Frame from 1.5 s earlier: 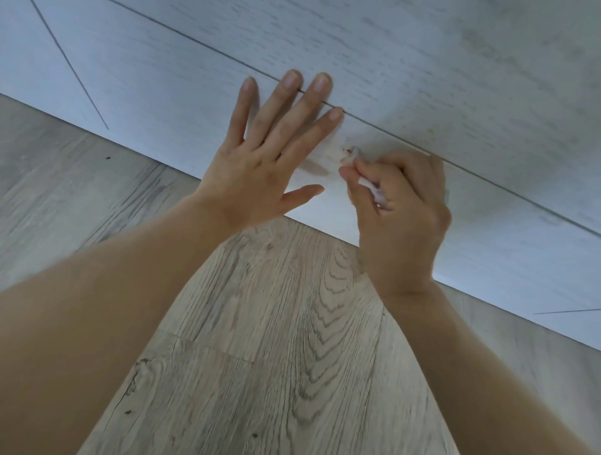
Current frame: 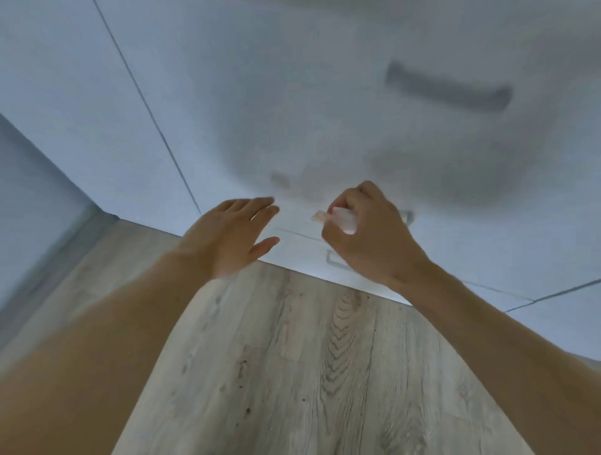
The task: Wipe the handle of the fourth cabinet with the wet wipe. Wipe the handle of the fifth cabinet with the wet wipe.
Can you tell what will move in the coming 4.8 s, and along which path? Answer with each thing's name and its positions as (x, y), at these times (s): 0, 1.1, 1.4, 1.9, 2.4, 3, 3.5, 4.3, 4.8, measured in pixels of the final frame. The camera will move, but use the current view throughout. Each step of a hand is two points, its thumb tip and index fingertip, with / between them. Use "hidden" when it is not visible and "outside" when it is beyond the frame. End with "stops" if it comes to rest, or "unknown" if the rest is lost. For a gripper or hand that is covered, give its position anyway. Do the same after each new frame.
stained white wet wipe: (338, 220) hidden hidden hidden hidden hidden hidden hidden outside

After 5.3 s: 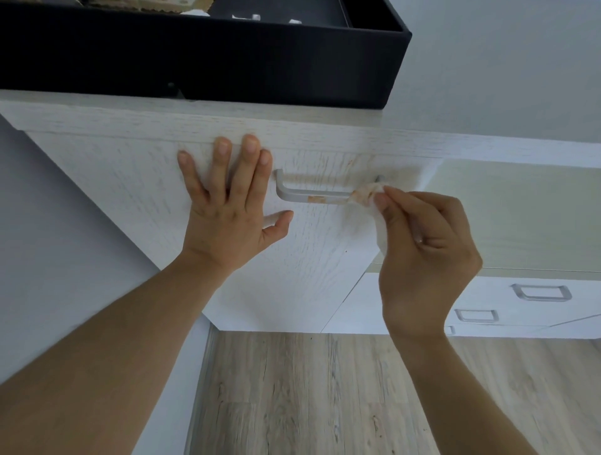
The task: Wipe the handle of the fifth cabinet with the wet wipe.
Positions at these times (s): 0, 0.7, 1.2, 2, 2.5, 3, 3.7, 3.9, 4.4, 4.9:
stained white wet wipe: (369, 198) (379, 195) (353, 198) (351, 200) (337, 198) (318, 196) (308, 199) (317, 200) (321, 205) (289, 202)
left hand: (293, 205)/(252, 143) (292, 204)/(250, 140) (292, 203)/(248, 140) (292, 203)/(248, 142) (294, 204)/(249, 143) (293, 204)/(247, 144) (292, 203)/(250, 147) (293, 204)/(252, 149) (284, 204)/(252, 151) (280, 203)/(253, 154)
right hand: (385, 199)/(392, 184) (385, 199)/(385, 188) (368, 203)/(371, 192) (361, 202)/(362, 191) (351, 202)/(357, 189) (335, 196)/(335, 188) (321, 200)/(323, 188) (328, 197)/(330, 187) (336, 208)/(337, 197) (307, 192)/(307, 186)

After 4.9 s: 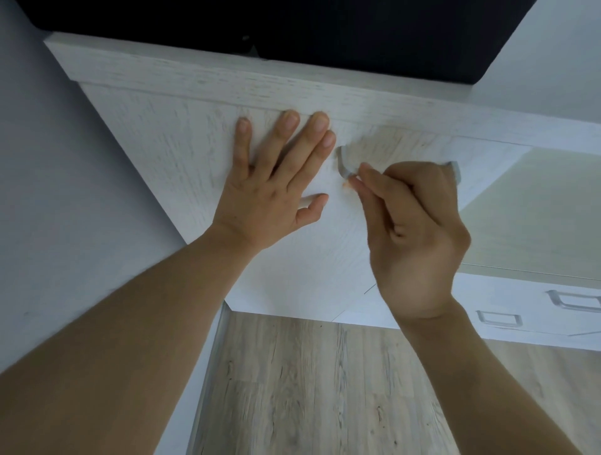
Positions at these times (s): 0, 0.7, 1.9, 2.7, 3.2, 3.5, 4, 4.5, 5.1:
stained white wet wipe: (349, 183) (340, 177) (370, 177) (432, 183) (487, 97) hidden hidden hidden hidden
left hand: (328, 185)/(319, 126) (327, 185)/(318, 126) (322, 185)/(314, 127) (318, 188)/(313, 122) (279, 193)/(278, 126) outside unknown
right hand: (371, 174)/(373, 167) (360, 171)/(357, 170) (386, 174)/(390, 167) (448, 185)/(454, 173) (516, 99)/(519, 96) unknown

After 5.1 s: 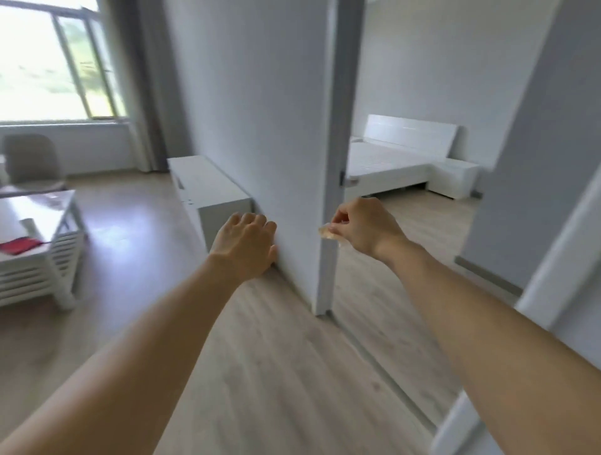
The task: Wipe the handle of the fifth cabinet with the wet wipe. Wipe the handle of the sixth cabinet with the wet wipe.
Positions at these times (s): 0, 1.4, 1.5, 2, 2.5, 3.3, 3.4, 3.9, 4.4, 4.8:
stained white wet wipe: (332, 232) (145, 146) (147, 146) (153, 141) (170, 155) (188, 173) (188, 177) (192, 201) stops
left hand: (280, 240)/(273, 224) (122, 154)/(119, 150) (126, 154)/(124, 150) (137, 148)/(137, 146) (156, 156)/(159, 155) (181, 175)/(187, 174) (182, 178)/(189, 177) (188, 204)/(192, 195) (196, 206)/(195, 196) (198, 205)/(195, 196)
right hand: (328, 225)/(333, 230) (142, 144)/(146, 145) (144, 143)/(148, 145) (150, 137)/(152, 139) (170, 152)/(171, 154) (190, 172)/(189, 173) (189, 176)/(188, 177) (193, 200)/(193, 201) stops

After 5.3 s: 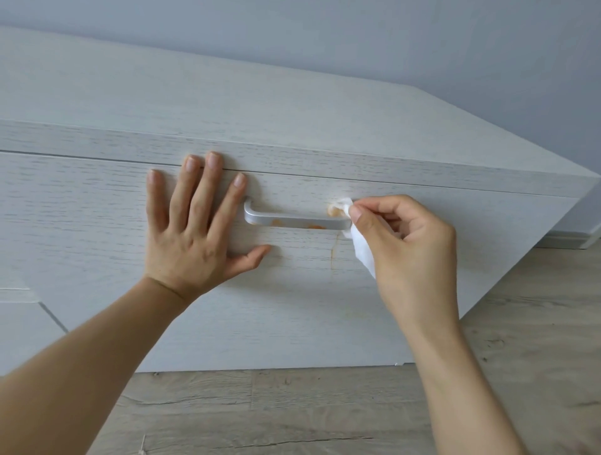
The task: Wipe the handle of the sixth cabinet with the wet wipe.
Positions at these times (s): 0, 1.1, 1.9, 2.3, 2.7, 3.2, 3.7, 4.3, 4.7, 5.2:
stained white wet wipe: (358, 235) (364, 221) (354, 223) (353, 229) (371, 239) (368, 237) (364, 244) (354, 239) (345, 244) (343, 231)
right hand: (350, 206)/(351, 208) (360, 218)/(369, 188) (351, 221)/(351, 203) (344, 228)/(344, 225) (356, 219)/(353, 220) (357, 220)/(358, 210) (355, 228)/(359, 217) (344, 221)/(344, 215) (338, 227)/(336, 222) (344, 222)/(337, 222)

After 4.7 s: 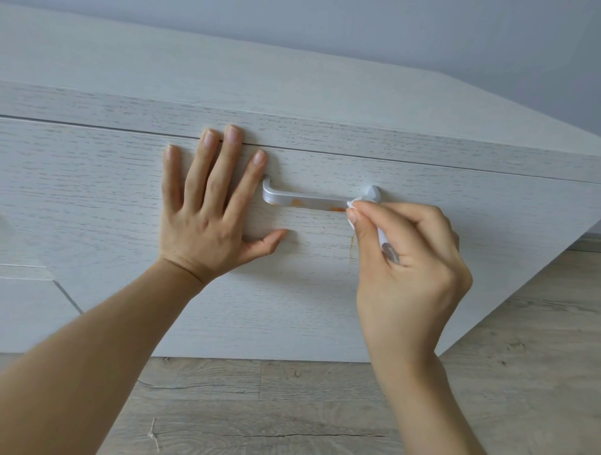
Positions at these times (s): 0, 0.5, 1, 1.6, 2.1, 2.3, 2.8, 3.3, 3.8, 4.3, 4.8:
stained white wet wipe: (371, 228) (369, 214) (369, 208) (370, 213) (362, 212) (360, 211) (357, 225) (351, 225) (334, 222) (326, 221) (326, 222)
right hand: (364, 209)/(362, 205) (370, 205)/(363, 205) (374, 208)/(367, 202) (371, 212)/(368, 205) (359, 208)/(355, 204) (359, 212)/(353, 208) (344, 207)/(345, 205) (338, 204)/(342, 200) (322, 201)/(325, 201) (319, 201)/(321, 196) (313, 201)/(314, 199)

